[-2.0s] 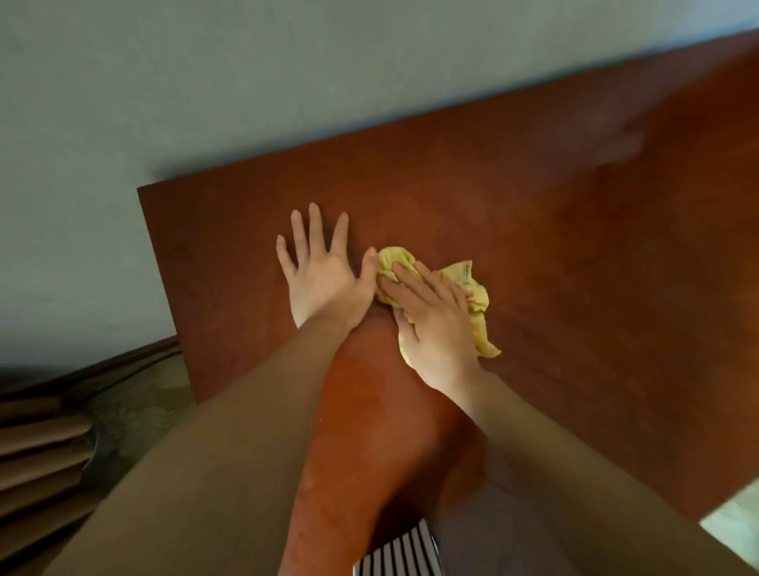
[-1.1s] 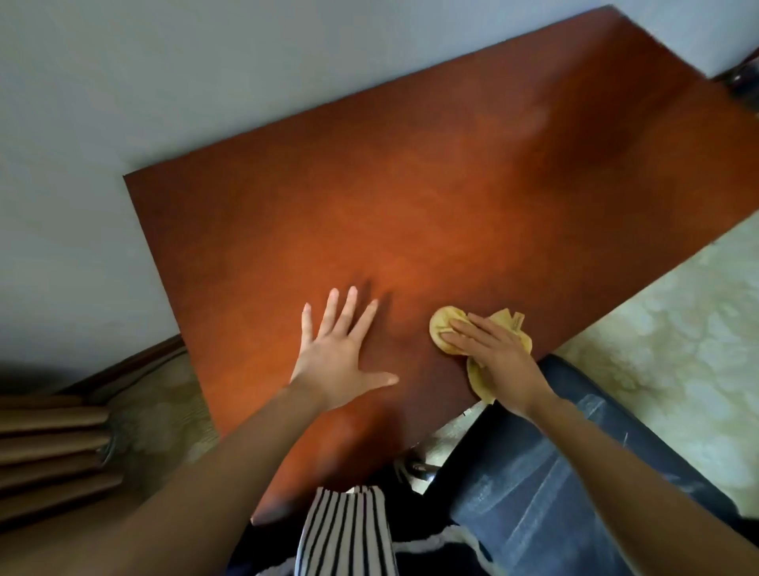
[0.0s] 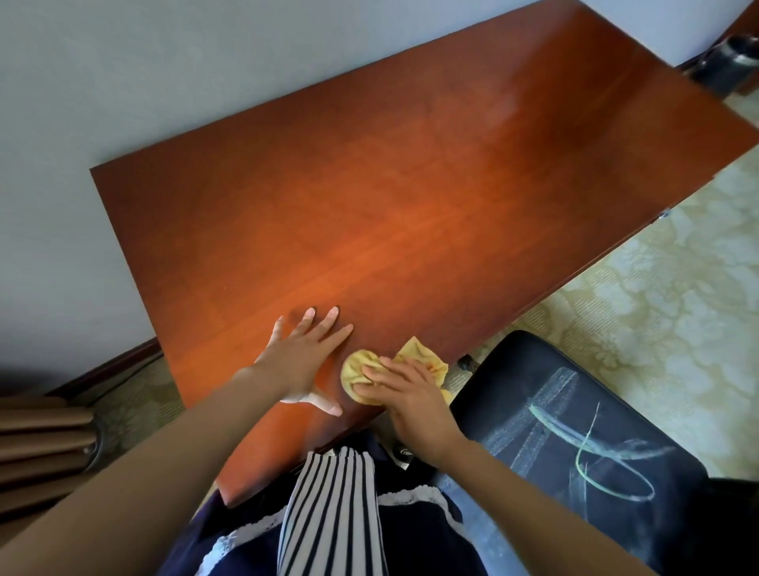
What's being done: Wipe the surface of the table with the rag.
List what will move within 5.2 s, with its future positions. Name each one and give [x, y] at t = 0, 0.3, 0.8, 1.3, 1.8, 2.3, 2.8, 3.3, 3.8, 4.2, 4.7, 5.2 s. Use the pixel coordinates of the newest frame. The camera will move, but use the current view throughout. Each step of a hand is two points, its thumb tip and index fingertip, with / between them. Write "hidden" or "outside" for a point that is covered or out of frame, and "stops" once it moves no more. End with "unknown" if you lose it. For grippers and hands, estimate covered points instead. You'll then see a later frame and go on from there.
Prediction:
yellow rag: [394, 371] [447, 354] [388, 265] [223, 298] [284, 354] [185, 227] [161, 237] [233, 380] [332, 420] [410, 372] [300, 434] [251, 526]
left hand: [341, 412]/[351, 319] [314, 436]/[313, 336] [262, 430]/[216, 349] [191, 418]/[143, 361] [202, 393]/[147, 341] [176, 372]/[136, 320] [121, 317]/[108, 273] [172, 360]/[171, 318] [254, 452]/[224, 371] [228, 447]/[230, 373] [191, 437]/[230, 372] [253, 422]/[268, 393]
right hand: [391, 401]/[358, 393] [454, 375]/[414, 355] [369, 271]/[358, 248] [191, 323]/[174, 298] [295, 371]/[259, 384] [182, 238]/[156, 229] [151, 248]/[130, 227] [191, 428]/[175, 389] [341, 433]/[293, 411] [413, 376]/[380, 334] [278, 478]/[261, 436] [267, 504]/[257, 463]

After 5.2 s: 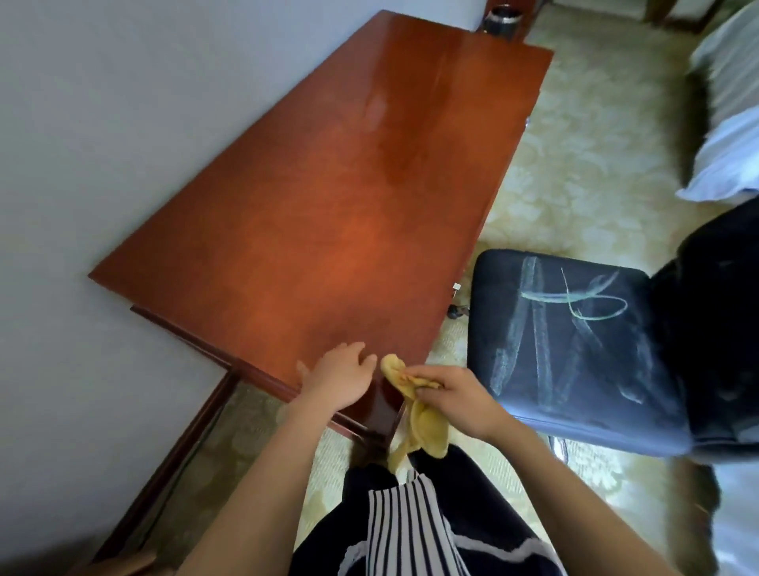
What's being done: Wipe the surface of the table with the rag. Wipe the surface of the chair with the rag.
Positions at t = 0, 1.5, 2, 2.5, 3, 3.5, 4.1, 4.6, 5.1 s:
yellow rag: [417, 410] outside outside [751, 351] [649, 378] [669, 417] [665, 441] [613, 428] [644, 425]
black leather office chair: [605, 350] [605, 350] [605, 350] [605, 350] [605, 350] [605, 350] [605, 350] [623, 380] [623, 376]
left hand: [374, 349]/[364, 339] outside [748, 345]/[750, 345] [735, 309]/[748, 313] [641, 337]/[650, 344] [563, 362]/[561, 346] [553, 427]/[525, 372] [530, 425]/[496, 374] [567, 467]/[539, 416]
right hand: [419, 390]/[394, 371] outside outside outside [660, 368]/[646, 363] [709, 406]/[662, 401] [663, 431]/[668, 442] [597, 413]/[601, 410] [629, 413]/[639, 403]

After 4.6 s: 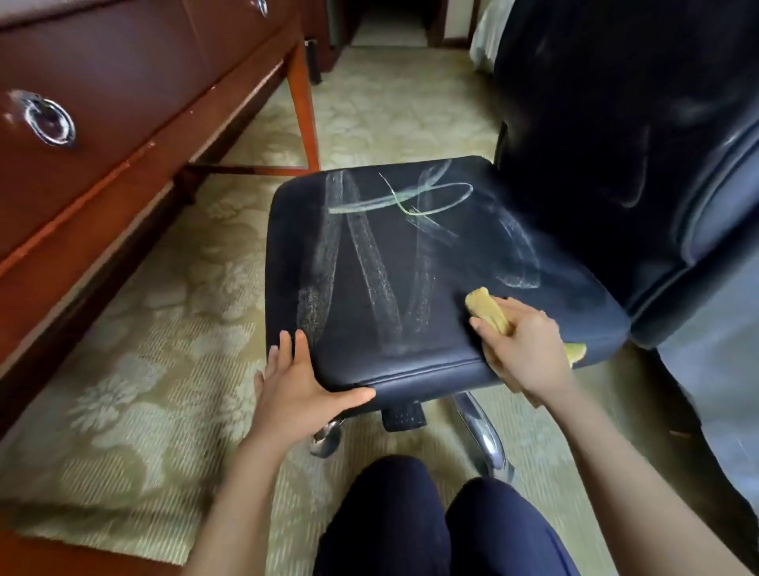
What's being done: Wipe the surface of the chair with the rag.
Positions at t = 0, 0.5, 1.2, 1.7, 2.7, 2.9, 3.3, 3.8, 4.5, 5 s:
yellow rag: [508, 330] [550, 312] [601, 337] [609, 336] [371, 317] [367, 317] [453, 337] [604, 322] [434, 350] [593, 341]
black leather office chair: [486, 243] [488, 244] [453, 232] [448, 234] [414, 226] stops
left hand: [372, 386]/[297, 323] [453, 434]/[379, 361] [339, 349]/[304, 301] [341, 345]/[288, 309] [291, 282]/[276, 272] [292, 277]/[281, 260] [308, 292]/[279, 274] [356, 330]/[307, 305] [346, 347]/[315, 313] [354, 347]/[317, 312]
right hand: [474, 316]/[479, 311] [523, 301]/[531, 283] [568, 338]/[580, 345] [568, 329]/[576, 319] [337, 350]/[332, 333] [336, 346]/[319, 326] [418, 353]/[402, 324] [585, 288]/[586, 277] [399, 360]/[392, 329] [572, 329]/[567, 305]

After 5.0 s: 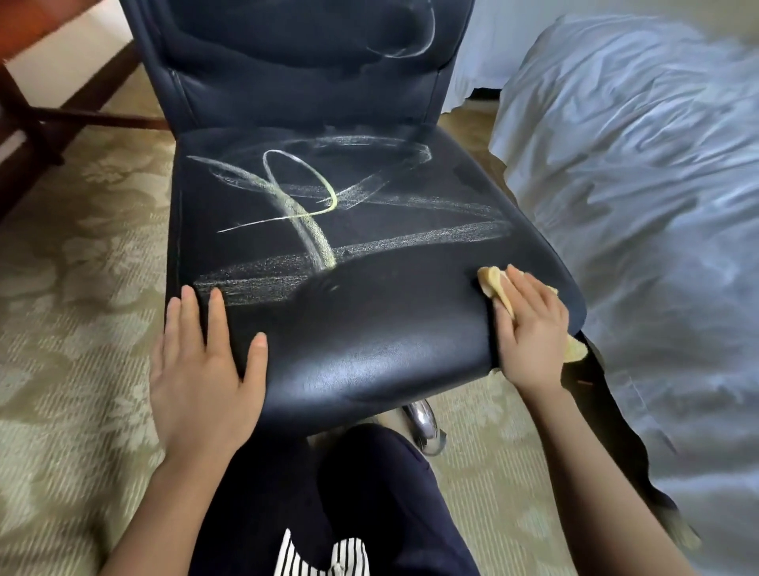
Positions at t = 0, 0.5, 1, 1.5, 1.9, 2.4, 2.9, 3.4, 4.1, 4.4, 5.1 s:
yellow rag: [522, 309] [560, 255] [555, 307] [426, 354] [316, 357] [495, 333] [509, 289] [323, 278] [295, 321] [323, 328] [217, 242]
left hand: [256, 336]/[208, 295] [259, 336]/[209, 297] [245, 325]/[195, 283] [236, 326]/[196, 282] [227, 326]/[195, 282] [222, 328]/[196, 283] [228, 328]/[204, 290] [217, 321]/[197, 281] [160, 349]/[142, 311] [158, 350]/[145, 310] [192, 415]/[102, 355]
right hand: [501, 298]/[497, 273] [565, 239]/[556, 254] [552, 307]/[558, 289] [399, 353]/[400, 314] [274, 370]/[265, 328] [485, 330]/[484, 296] [481, 268]/[482, 247] [259, 272]/[255, 251] [261, 361]/[225, 335] [292, 356]/[257, 346] [149, 244]/[140, 239]

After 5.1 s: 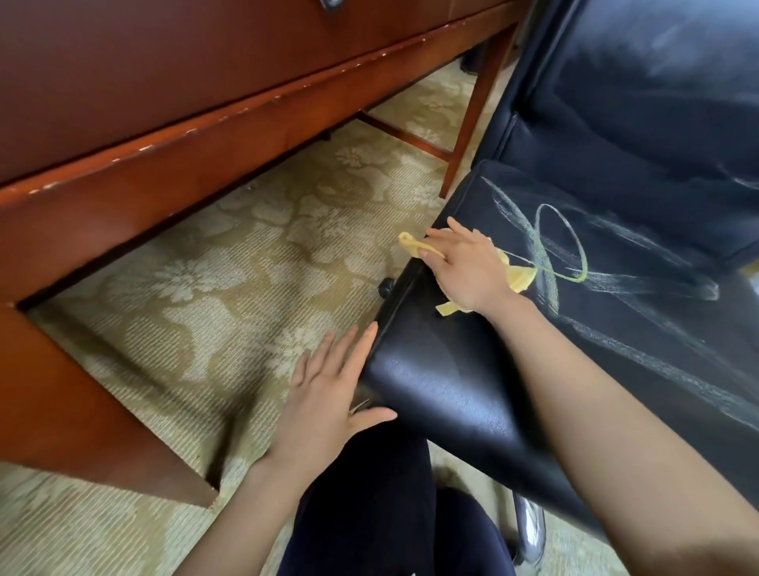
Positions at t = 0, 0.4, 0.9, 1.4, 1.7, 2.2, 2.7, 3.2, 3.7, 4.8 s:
yellow rag: [468, 268] [432, 320] [528, 464] [580, 408] [478, 344] [446, 408] [625, 488] [563, 345] [478, 250] [668, 364]
left hand: [403, 407]/[368, 319] [400, 405]/[340, 306] [391, 344]/[399, 286] [409, 320]/[425, 289] [394, 297]/[413, 286] [443, 299]/[455, 271] [465, 306]/[457, 263] [476, 303]/[442, 264] [462, 291]/[432, 259] [449, 308]/[439, 269]
right hand: [422, 246]/[411, 237] [375, 344]/[365, 334] [513, 463]/[455, 428] [531, 391]/[512, 352] [431, 345]/[422, 314] [400, 430]/[384, 428] [574, 479]/[551, 429] [516, 306]/[507, 278] [446, 219]/[443, 205] [651, 337]/[645, 313]

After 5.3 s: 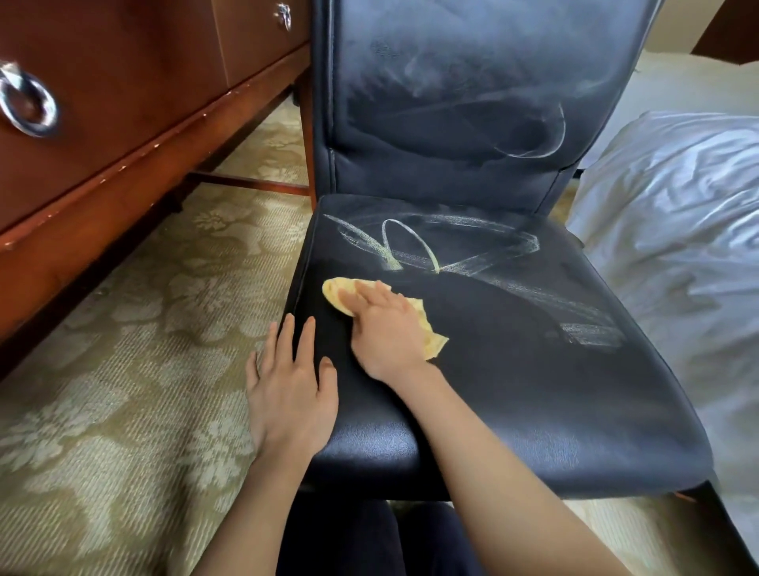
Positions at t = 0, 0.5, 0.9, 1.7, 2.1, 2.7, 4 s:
yellow rag: [384, 315] [475, 385] [569, 343] [442, 349] [557, 429] [592, 308] [562, 407]
black leather office chair: [451, 255] [451, 255] [451, 255] [465, 261] [469, 263] [472, 263] [535, 287]
left hand: [324, 359]/[307, 317] [319, 360]/[307, 314] [327, 359]/[308, 318] [322, 309]/[302, 281] [471, 354]/[446, 306] [457, 354]/[431, 319] [418, 334]/[410, 291]
right hand: [356, 320]/[342, 293] [459, 394]/[422, 363] [560, 349]/[535, 310] [434, 360]/[397, 337] [552, 439]/[500, 403] [602, 328]/[569, 287] [570, 434]/[537, 393]

